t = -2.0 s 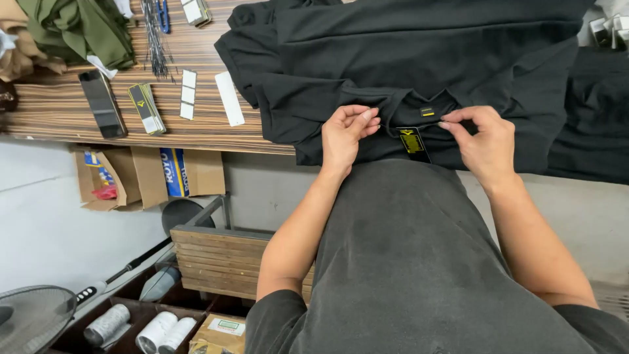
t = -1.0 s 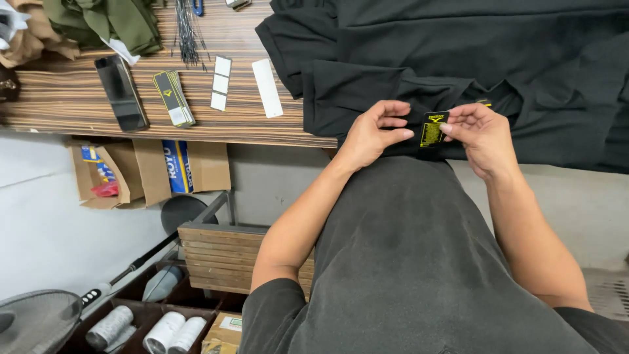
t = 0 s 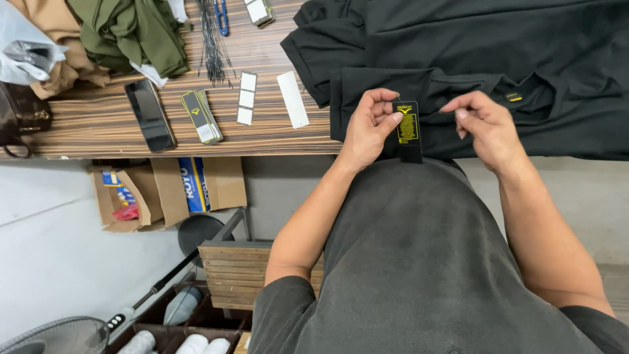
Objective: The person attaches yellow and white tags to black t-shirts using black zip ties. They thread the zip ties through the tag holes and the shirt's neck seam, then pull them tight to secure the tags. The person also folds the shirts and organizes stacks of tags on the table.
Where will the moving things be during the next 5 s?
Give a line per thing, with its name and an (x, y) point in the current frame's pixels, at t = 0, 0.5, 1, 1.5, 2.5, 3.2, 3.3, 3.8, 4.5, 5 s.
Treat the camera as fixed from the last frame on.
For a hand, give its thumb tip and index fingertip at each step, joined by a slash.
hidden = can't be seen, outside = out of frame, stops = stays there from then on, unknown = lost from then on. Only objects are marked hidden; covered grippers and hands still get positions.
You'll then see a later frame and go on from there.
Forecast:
black and yellow hang tag: (408, 131) (394, 137) (389, 134) (394, 139) (406, 127) (423, 124) (426, 123) (432, 126) (436, 144) (434, 146)
white hang tag: (293, 99) (293, 99) (293, 99) (293, 99) (293, 99) (293, 99) (292, 97) (288, 126) (384, 104) (390, 100)
thin black zip tie: (425, 111) (415, 123) hidden hidden (406, 87) (410, 69) (411, 65) (412, 69) (421, 80) (418, 84)
left hand: (399, 114)/(395, 97) (389, 112)/(393, 105) (382, 82)/(418, 98) (406, 92)/(442, 96) (407, 91)/(408, 90) (313, 104)/(297, 92) (326, 146)/(299, 112) (273, 138)/(273, 133) (380, 83)/(375, 62) (387, 79)/(384, 61)
right hand: (458, 112)/(448, 109) (440, 127)/(433, 132) (414, 130)/(414, 125) (397, 139)/(398, 127) (411, 118)/(413, 115) (425, 96)/(428, 89) (429, 94)/(429, 83) (434, 102)/(435, 85) (438, 123)/(439, 106) (434, 124)/(434, 108)

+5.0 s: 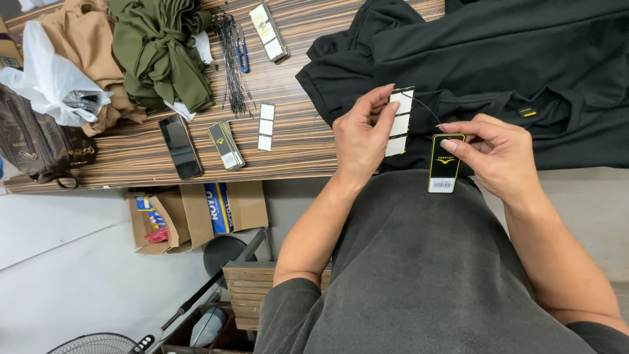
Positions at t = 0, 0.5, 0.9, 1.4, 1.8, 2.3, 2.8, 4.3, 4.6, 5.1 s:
black and yellow hang tag: (445, 163) (447, 165) (453, 168) (485, 157) (527, 167) (553, 158) (542, 160) (531, 157) (531, 155) (524, 159)
white hang tag: (399, 122) (423, 131) (448, 128) (488, 116) (573, 116) (598, 72) (625, 108) (571, 156) (572, 158) (541, 140)
thin black zip tie: (425, 105) (432, 100) (449, 106) (485, 109) (538, 130) (555, 122) hidden (521, 120) (524, 114) (514, 124)
left hand: (394, 104)/(390, 87) (413, 112)/(411, 102) (435, 116)/(431, 105) (472, 99)/(471, 94) (536, 123)/(536, 122) (539, 109)/(539, 112) (575, 114)/(577, 114) (521, 103)/(511, 107) (519, 104)/(511, 107) (507, 113)/(499, 110)
right hand: (444, 143)/(443, 127) (446, 144)/(443, 129) (450, 145)/(446, 130) (491, 140)/(498, 121) (538, 153)/(552, 126) (557, 149)/(565, 99) (544, 144)/(555, 85) (529, 135)/(527, 122) (539, 138)/(532, 123) (528, 147)/(523, 126)

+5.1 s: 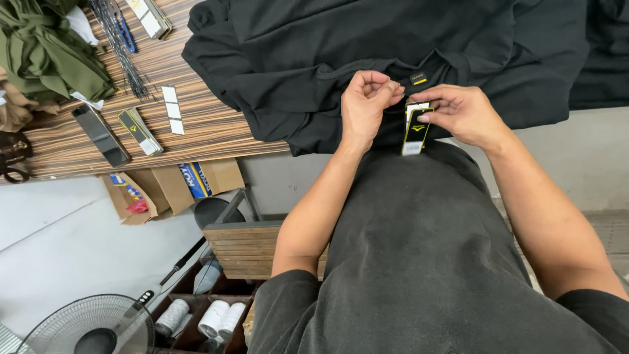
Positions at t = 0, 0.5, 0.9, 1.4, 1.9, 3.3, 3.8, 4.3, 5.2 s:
black and yellow hang tag: (416, 131) (412, 131) (408, 128) (408, 128) (408, 129) (410, 126) (409, 124) stops
thin black zip tie: (404, 94) (402, 99) (410, 107) (408, 103) (402, 98) (412, 86) (417, 78) hidden hidden
left hand: (393, 84)/(388, 80) (394, 99)/(391, 95) (402, 114)/(400, 110) (397, 111)/(394, 108) (397, 96)/(396, 92) (407, 86)/(409, 84) (411, 78)/(413, 75) (429, 67)/(424, 74) (431, 76)/(442, 71)
right hand: (420, 118)/(414, 95) (415, 119)/(409, 88) (416, 115)/(410, 88) (424, 95)/(421, 86) (427, 90)/(427, 83) (416, 74)/(422, 84) (416, 75)/(421, 79) (429, 86)/(421, 85) (433, 83)/(441, 85)

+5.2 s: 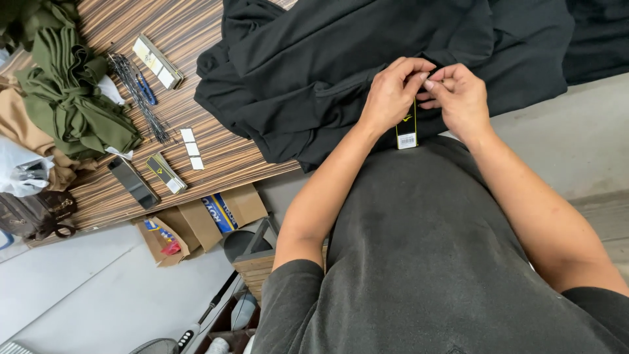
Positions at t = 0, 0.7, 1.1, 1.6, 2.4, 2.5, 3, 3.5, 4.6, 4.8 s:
left hand: (422, 74)/(431, 68) (423, 82)/(428, 65) (423, 81)/(427, 68) (412, 75)/(417, 70) (405, 81)/(420, 74) (415, 79)/(420, 72) (417, 80)/(422, 72) (419, 84)/(423, 75) (423, 75)/(426, 71) (424, 78)/(429, 76)
right hand: (426, 81)/(434, 81) (428, 87)/(426, 86) (428, 87)/(425, 85) (427, 86)/(421, 85) (431, 87)/(432, 95) (430, 88)/(434, 96) (435, 88)/(425, 68) (434, 92)/(427, 61) (435, 79)/(434, 82) (435, 77)/(434, 81)

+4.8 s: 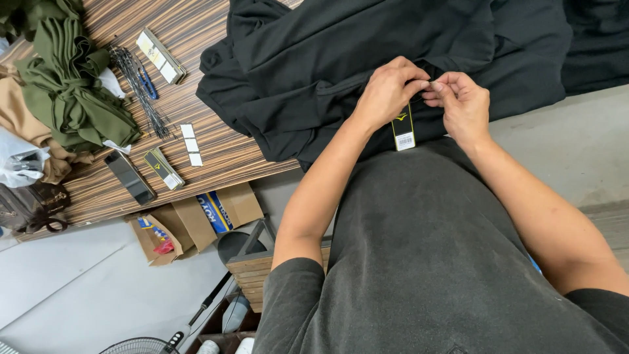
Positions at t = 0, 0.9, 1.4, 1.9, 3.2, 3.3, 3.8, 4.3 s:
thin black zip tie: (429, 84) (428, 86) (427, 81) (426, 74) (426, 74) (425, 74) (424, 77) (429, 69)
left hand: (425, 81)/(429, 79) (423, 81)/(422, 90) (424, 81)/(422, 87) (422, 75)/(422, 83) (421, 79)/(424, 78) (420, 80)/(423, 79) (418, 81)/(421, 83) (423, 74)/(426, 71)
right hand: (435, 81)/(434, 84) (437, 82)/(432, 87) (433, 79)/(429, 81) (431, 78)/(431, 78) (434, 71)/(431, 74) (434, 71)/(431, 74) (430, 74)/(427, 78) (438, 73)/(435, 69)

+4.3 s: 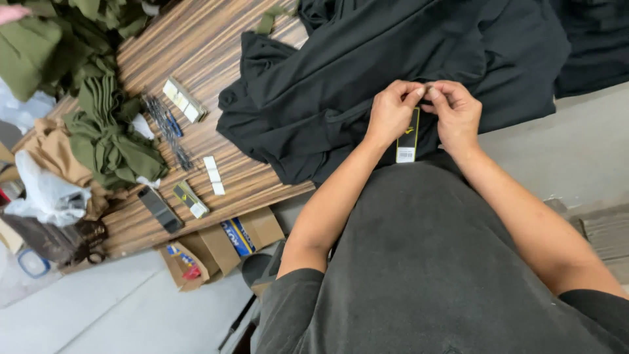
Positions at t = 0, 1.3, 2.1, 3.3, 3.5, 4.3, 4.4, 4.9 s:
black t-shirt: (398, 75) (393, 119) (410, 110) outside outside outside stops
black and yellow hang tag: (408, 136) (407, 140) (409, 151) hidden hidden hidden hidden hidden
left hand: (421, 91)/(424, 88) (326, 186)/(309, 185) (289, 212)/(290, 211) outside outside (544, 149)/(522, 154) (518, 153)/(501, 157) (344, 186)/(345, 184)
right hand: (434, 89)/(431, 86) (559, 97)/(566, 98) (615, 77)/(619, 82) unknown

